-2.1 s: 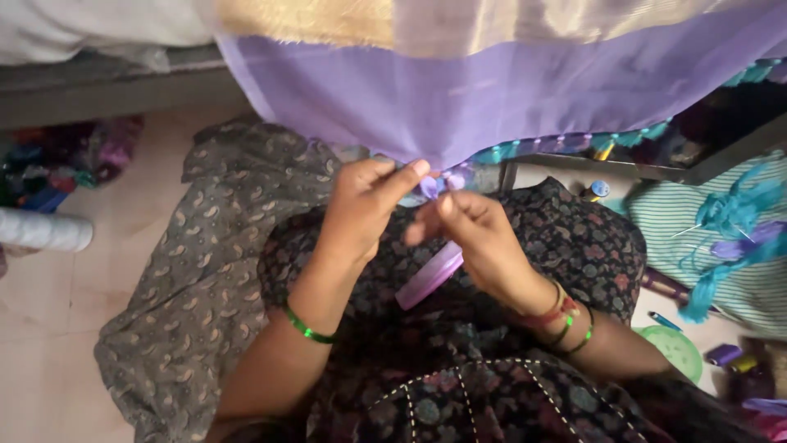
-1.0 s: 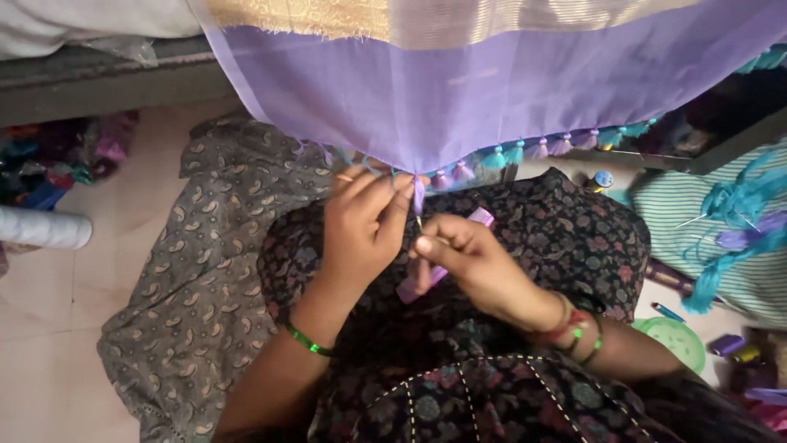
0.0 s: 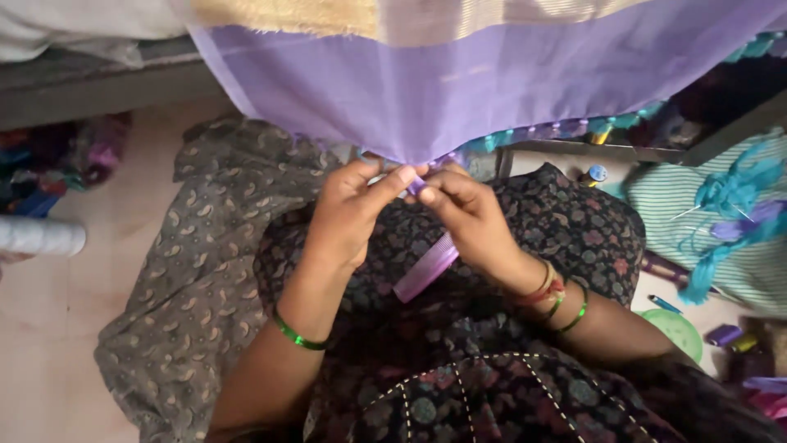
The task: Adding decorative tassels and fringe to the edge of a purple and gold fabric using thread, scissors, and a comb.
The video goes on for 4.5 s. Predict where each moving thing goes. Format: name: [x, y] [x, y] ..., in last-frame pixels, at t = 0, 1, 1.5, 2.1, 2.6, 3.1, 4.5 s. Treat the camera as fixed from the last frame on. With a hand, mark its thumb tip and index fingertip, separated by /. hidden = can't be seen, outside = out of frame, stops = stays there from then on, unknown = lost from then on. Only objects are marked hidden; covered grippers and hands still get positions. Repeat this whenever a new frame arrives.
pink plastic comb: [428, 268] [491, 175] [494, 162] [496, 181] [475, 180] [546, 202] [416, 287]
purple and gold fabric: [449, 62] [445, 62] [445, 65] [440, 62] [435, 63] [431, 65] [447, 37]
left hand: [409, 175]/[419, 169] [395, 164]/[409, 171] [395, 164]/[406, 170] [391, 164]/[401, 169] [393, 160]/[403, 166] [388, 177]/[371, 194] [394, 177]/[392, 162]
right hand: [430, 188]/[418, 195] [467, 184]/[434, 185] [469, 186]/[439, 165] [462, 196]/[424, 189] [465, 193]/[428, 171] [513, 194]/[522, 188] [409, 171]/[393, 180]

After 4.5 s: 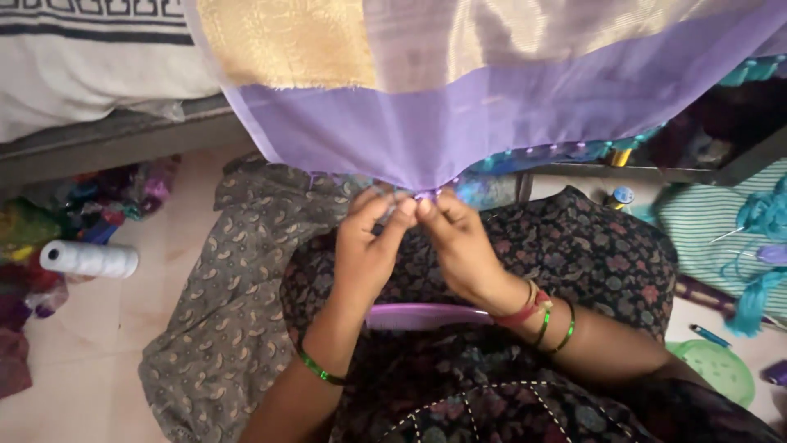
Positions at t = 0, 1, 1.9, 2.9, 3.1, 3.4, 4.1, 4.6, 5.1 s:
gold thread strand: hidden hidden outside [545, 154] [495, 194] [426, 248] [422, 249] [412, 258] [392, 258]
purple and gold fabric: [455, 76] [460, 72] [505, 55] [470, 52] [456, 69] [471, 60] [450, 113] [435, 124] [442, 123]
left hand: [407, 206]/[406, 191] [419, 218]/[419, 205] [397, 195]/[401, 192] [372, 228]/[378, 222] [385, 233]/[393, 227] [388, 211]/[399, 205] [405, 209]/[419, 204] [409, 210]/[422, 205] [410, 213]/[424, 211]
right hand: [422, 199]/[408, 207] [422, 198]/[415, 200] [648, 143]/[643, 131] outside outside [442, 260]/[439, 252] [470, 237]/[462, 234] [441, 272]/[423, 238] [593, 247]/[586, 244]

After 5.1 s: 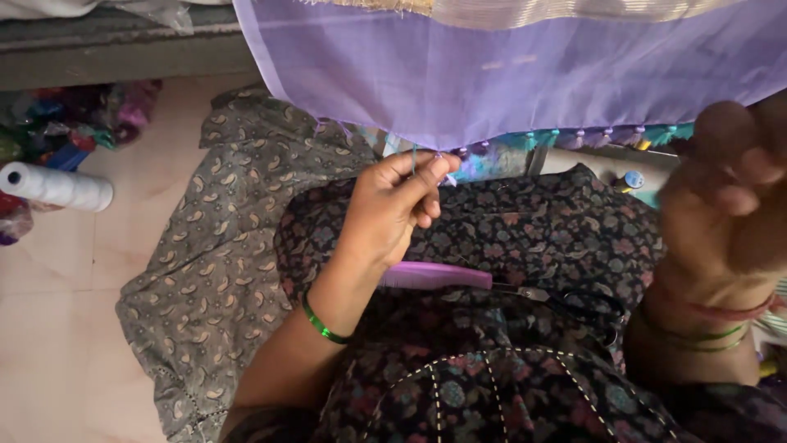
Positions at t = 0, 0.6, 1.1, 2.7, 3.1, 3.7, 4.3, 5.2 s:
gold thread strand: [424, 209] [451, 226] [444, 241] [383, 177] [378, 167] [365, 168] [402, 177] [370, 176]
purple and gold fabric: [492, 62] [495, 56] [489, 55] [503, 41] [494, 39] [476, 54] [469, 59] [496, 38]
left hand: [440, 164]/[453, 164] [441, 161]/[457, 161] [436, 165]/[449, 165] [415, 159]/[409, 153] [406, 151]/[401, 144] [402, 148]/[394, 143] [396, 173]/[401, 166] [392, 176]/[391, 168]
right hand: [676, 214]/[672, 209] [468, 249]/[452, 202] [467, 263]/[459, 223] [502, 378]/[468, 362] unknown

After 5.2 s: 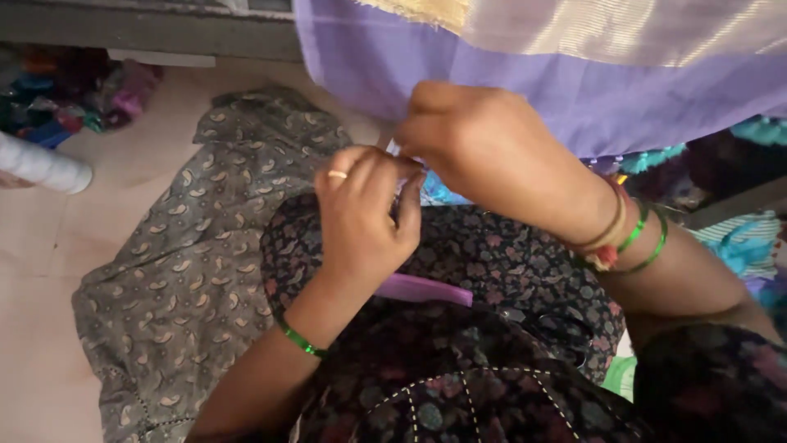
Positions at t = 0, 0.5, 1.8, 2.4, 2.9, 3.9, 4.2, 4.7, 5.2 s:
gold thread strand: [403, 175] [441, 180] [425, 166] [410, 172] [443, 182] [419, 177] [438, 177] [422, 183] [447, 182]
purple and gold fabric: [529, 62] [528, 66] [509, 67] [512, 62] [517, 66] [519, 67] stops
left hand: [412, 180]/[414, 171] [421, 178]/[422, 169] [416, 158]/[409, 154] [430, 173]/[425, 173] [438, 179]/[436, 172] [432, 180]/[433, 176] [429, 181]/[427, 178] [429, 184]/[425, 180] [446, 197]/[445, 184]
right hand: [419, 157]/[417, 146] [474, 192]/[460, 182] [444, 161]/[441, 165] [443, 162]/[444, 160] [463, 183]/[460, 172] [458, 177]/[453, 163] [473, 172]/[473, 164] [454, 186]/[453, 172] [457, 165]/[462, 157]

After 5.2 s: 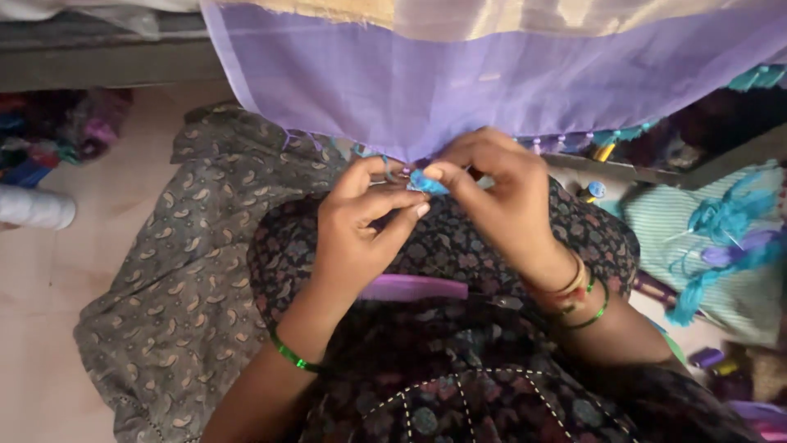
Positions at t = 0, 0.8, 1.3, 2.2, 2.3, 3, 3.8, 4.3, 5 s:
black-handled scissors: [510, 303] [510, 303] [510, 303] [510, 303] [510, 303] [510, 303] [510, 303] [506, 318] [548, 296]
gold thread strand: [421, 190] [411, 188] [414, 179] [408, 198] [399, 187] [430, 194] [408, 186] [389, 174] [382, 118]
purple and gold fabric: [467, 68] [467, 68] [467, 68] [467, 68] [467, 68] [467, 68] [467, 68] [467, 68] [530, 70]
left hand: [421, 205]/[419, 192] [399, 194]/[392, 188] [399, 180]/[391, 187] [402, 184]/[400, 183] [398, 186]/[394, 183] [429, 202]/[422, 189] [386, 183]/[381, 186] [383, 176]/[378, 172] [377, 116]/[372, 104]
right hand: [429, 171]/[434, 163] [444, 189]/[428, 178] [468, 191]/[435, 179] [425, 182]/[417, 163] [424, 189]/[409, 172] [442, 202]/[437, 187] [440, 192]/[444, 192] [523, 311]/[516, 292] [571, 361]/[576, 343]

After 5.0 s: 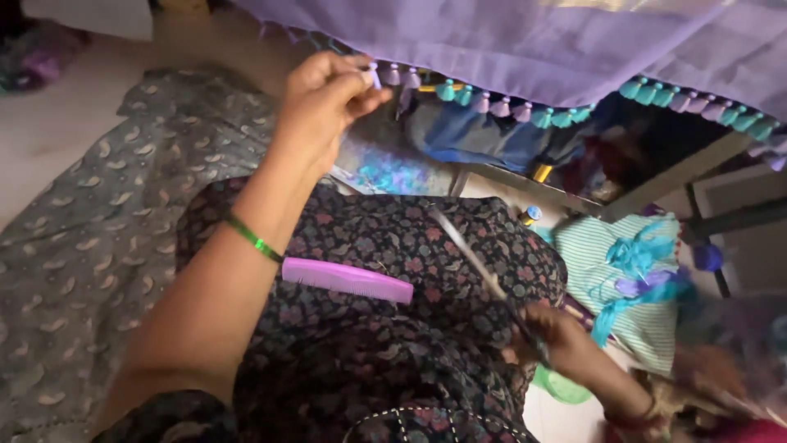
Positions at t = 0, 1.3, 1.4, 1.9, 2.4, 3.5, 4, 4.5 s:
black-handled scissors: [497, 290] [479, 170] [481, 158] [483, 134] [486, 138] [468, 267] stops
gold thread strand: [370, 84] [365, 113] [362, 109] [357, 113] [368, 138] [415, 201] [412, 200] [401, 250]
purple and gold fabric: [529, 43] [518, 10] [518, 10] [518, 10] [518, 10] [518, 10] [518, 10] hidden
left hand: [366, 80]/[363, 67] [359, 129]/[364, 126] [356, 126]/[358, 125] [350, 133]/[351, 128] [355, 148]/[352, 144] [405, 207]/[406, 204] [402, 212]/[402, 212] [406, 237]/[405, 233]
right hand: [509, 353]/[515, 337] [513, 222]/[531, 196] [523, 209]/[538, 185] [544, 177]/[552, 160] [552, 155]/[565, 155] [447, 220]/[449, 197] [430, 194]/[434, 168] [614, 259]/[615, 262]

